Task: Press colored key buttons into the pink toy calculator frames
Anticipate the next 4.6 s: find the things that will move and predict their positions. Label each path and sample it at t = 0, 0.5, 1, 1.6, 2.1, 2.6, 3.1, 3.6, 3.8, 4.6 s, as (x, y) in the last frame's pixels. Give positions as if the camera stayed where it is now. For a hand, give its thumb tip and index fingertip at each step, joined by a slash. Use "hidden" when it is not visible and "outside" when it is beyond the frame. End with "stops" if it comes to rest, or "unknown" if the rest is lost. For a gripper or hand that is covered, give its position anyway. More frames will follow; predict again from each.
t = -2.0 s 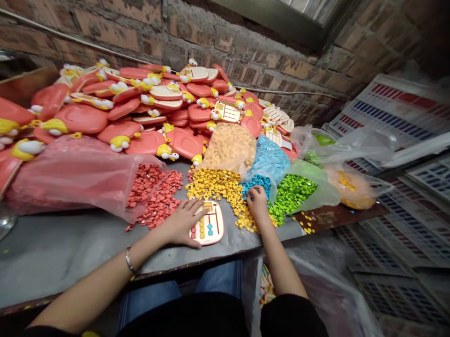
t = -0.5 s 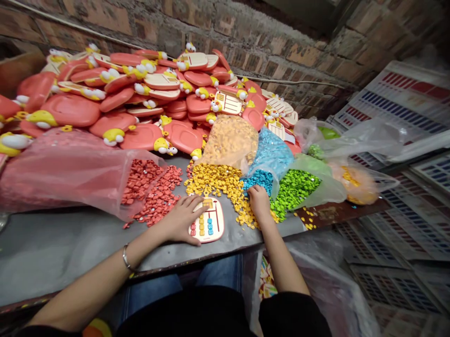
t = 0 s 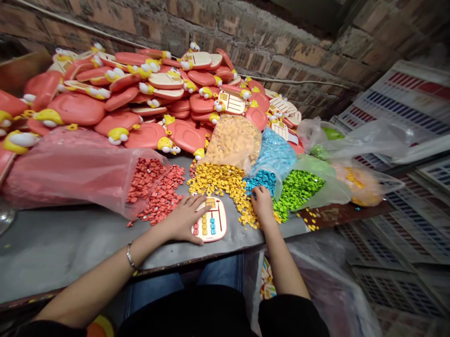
green key button: hidden hidden hidden hidden hidden (233, 198) (214, 195) (211, 199) (213, 197) (214, 212)
right hand: (253, 194)/(250, 195) (219, 202)/(214, 203) (219, 209)/(215, 213) (277, 199)/(273, 197) (289, 190)/(288, 187) (234, 199)/(231, 195) (223, 199)/(216, 196) (217, 202)/(212, 202) (220, 199)/(215, 200) (219, 193)/(216, 196)

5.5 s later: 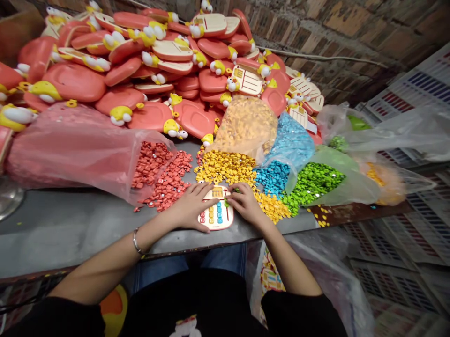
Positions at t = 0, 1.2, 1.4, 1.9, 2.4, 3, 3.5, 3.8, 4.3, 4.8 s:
green key button: (226, 203) (226, 203) (226, 203) (228, 212) (228, 220) stops
green key button: hidden (226, 204) (226, 204) (227, 207) (228, 214) stops
green key button: hidden hidden (224, 189) (225, 201) (227, 209) stops
right hand: (228, 196)/(225, 196) (225, 188)/(224, 191) (225, 188)/(225, 192) (223, 201)/(224, 201) (240, 191)/(234, 192) (226, 191)/(222, 193) (264, 195)/(260, 197) (258, 191)/(258, 195) (238, 197)/(236, 199) (234, 198)/(232, 200)

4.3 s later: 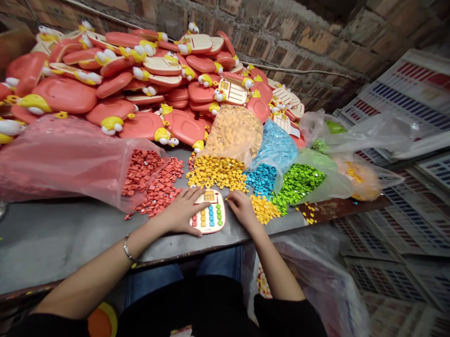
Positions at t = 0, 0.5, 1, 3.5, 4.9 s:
pink toy calculator frame: (186, 128) (186, 128) (186, 128) (186, 128) (204, 123)
left hand: (200, 236)/(211, 204) (201, 236)/(212, 204) (203, 235)/(212, 204) (204, 219)/(209, 207) (207, 215)/(212, 214)
right hand: (230, 199)/(228, 202) (226, 201)/(224, 203) (217, 192)/(216, 198) (291, 236)/(289, 229) (226, 119)/(228, 121)

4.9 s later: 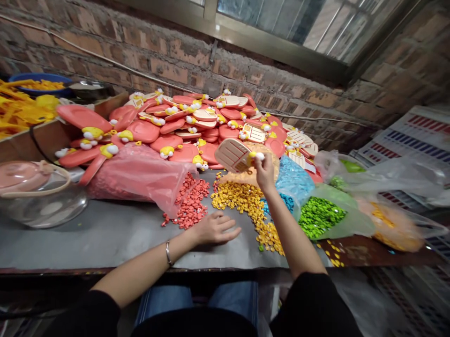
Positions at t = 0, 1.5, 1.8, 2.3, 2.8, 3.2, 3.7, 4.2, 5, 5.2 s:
pink toy calculator frame: (235, 155) (230, 234) (230, 236) (229, 237) (230, 238) (231, 237) (232, 234) (230, 232) (232, 236) (232, 236)
left hand: (230, 232)/(234, 231) (223, 254)/(229, 217) (221, 252)/(228, 217) (222, 253)/(231, 217) (222, 255)/(229, 220) (223, 259)/(230, 218) (223, 255)/(229, 216) (223, 250)/(229, 212) (224, 253)/(231, 223) (224, 254)/(230, 224)
right hand: (252, 154)/(252, 155) (239, 213)/(238, 211) (238, 222)/(235, 224) (221, 227)/(222, 228) (216, 206)/(213, 205) (213, 199)/(207, 200) (240, 217)/(238, 219) (235, 225)/(235, 217) (206, 205)/(203, 205) (201, 201)/(197, 204)

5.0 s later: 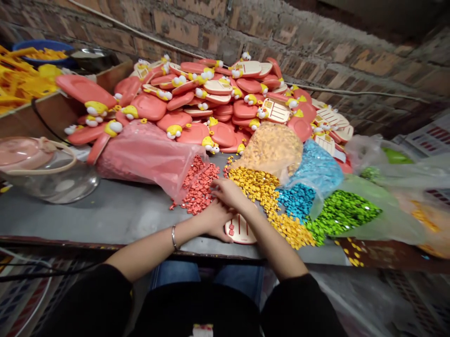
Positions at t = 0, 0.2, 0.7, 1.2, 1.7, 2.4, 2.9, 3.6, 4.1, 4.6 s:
left hand: (232, 241)/(240, 211) (231, 242)/(240, 213) (232, 242)/(242, 203) (233, 241)/(242, 199) (235, 241)/(243, 202) (235, 243)/(243, 204) (235, 242)/(244, 201) (231, 244)/(243, 206) stops
right hand: (214, 191)/(211, 191) (209, 187)/(205, 189) (256, 206)/(254, 207) (248, 215)/(247, 216) (239, 206)/(238, 207) (241, 189)/(238, 190) (256, 215)/(254, 217) (255, 200)/(251, 202) (255, 209)/(252, 213) (240, 223)/(237, 229)

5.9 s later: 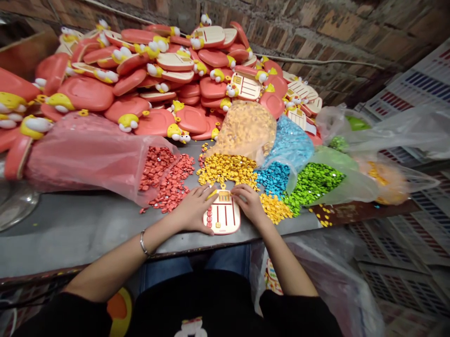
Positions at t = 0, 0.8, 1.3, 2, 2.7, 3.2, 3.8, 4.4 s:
right hand: (232, 195)/(228, 195) (225, 209)/(223, 206) (239, 185)/(235, 187) (233, 197)/(232, 200) (219, 212)/(217, 215) (240, 188)/(236, 192) (225, 203)/(223, 201) (255, 223)/(250, 220)

